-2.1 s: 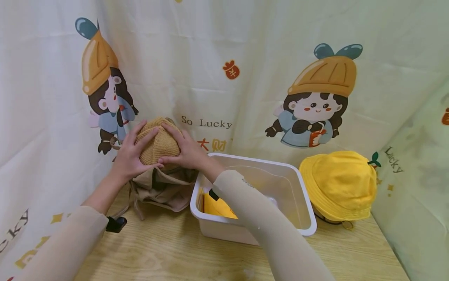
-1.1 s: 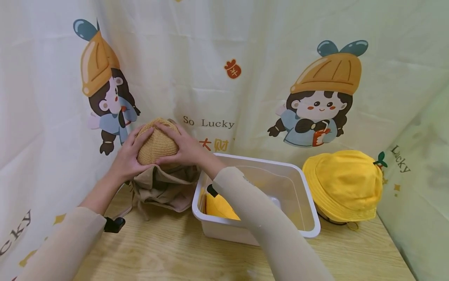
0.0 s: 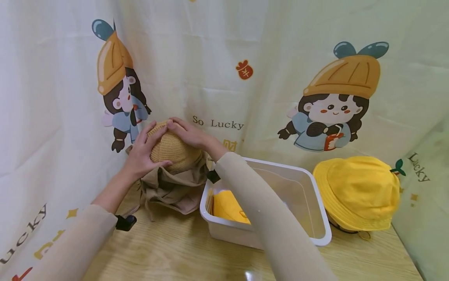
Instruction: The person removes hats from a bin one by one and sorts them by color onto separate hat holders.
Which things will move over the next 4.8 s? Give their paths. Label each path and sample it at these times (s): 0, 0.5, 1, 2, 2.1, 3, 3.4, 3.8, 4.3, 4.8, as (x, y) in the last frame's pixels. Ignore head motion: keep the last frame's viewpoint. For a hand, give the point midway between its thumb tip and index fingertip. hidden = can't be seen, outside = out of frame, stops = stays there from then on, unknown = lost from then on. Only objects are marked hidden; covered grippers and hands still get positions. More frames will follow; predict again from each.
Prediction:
left hand: (165, 144) (156, 174) (149, 195) (160, 161) (160, 157) (167, 151) (186, 169) (216, 207) (222, 219) (228, 216)
right hand: (165, 120) (159, 146) (163, 150) (161, 163) (162, 156) (177, 147) (214, 155) (232, 172) (236, 179) (242, 186)

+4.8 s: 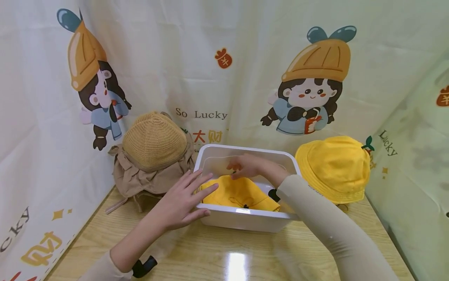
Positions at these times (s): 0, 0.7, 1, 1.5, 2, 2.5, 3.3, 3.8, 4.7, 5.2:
yellow bucket hat with green sprout: (236, 194) (236, 194) (236, 194) (235, 193) (235, 193) (239, 189) (247, 165) (255, 146) (304, 130) (336, 119)
right hand: (228, 174) (237, 180) (238, 183) (238, 186) (236, 184) (240, 173) (254, 147) (271, 126) (322, 103) (359, 91)

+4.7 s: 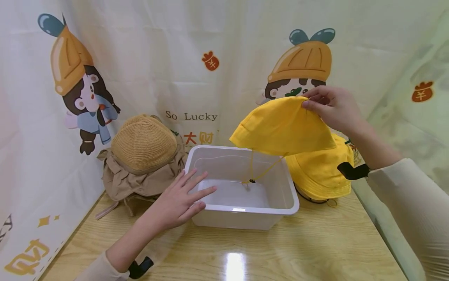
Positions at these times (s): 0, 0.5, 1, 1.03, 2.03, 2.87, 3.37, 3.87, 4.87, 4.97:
yellow bucket hat with green sprout: (284, 127) (314, 116) (345, 105) (346, 105) (377, 114) (367, 120) (352, 124) (331, 146) (321, 153) (321, 153)
left hand: (209, 198) (210, 198) (208, 198) (208, 198) (209, 198) (209, 197) (209, 197) (209, 197) (329, 143) (330, 142)
right hand: (304, 102) (338, 89) (379, 75) (381, 75) (424, 85) (405, 92) (380, 96) (352, 122) (330, 130) (330, 130)

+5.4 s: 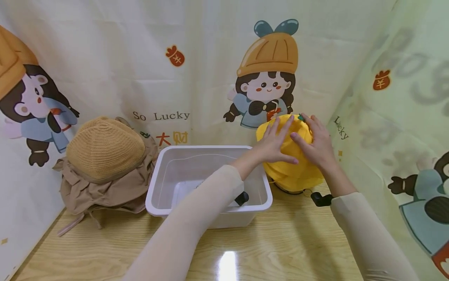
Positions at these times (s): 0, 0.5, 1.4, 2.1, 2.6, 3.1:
left hand: (297, 138) (295, 140) (295, 145) (292, 152) (294, 154) (294, 159)
right hand: (298, 123) (296, 127) (318, 131) (319, 136) (307, 143) (294, 148)

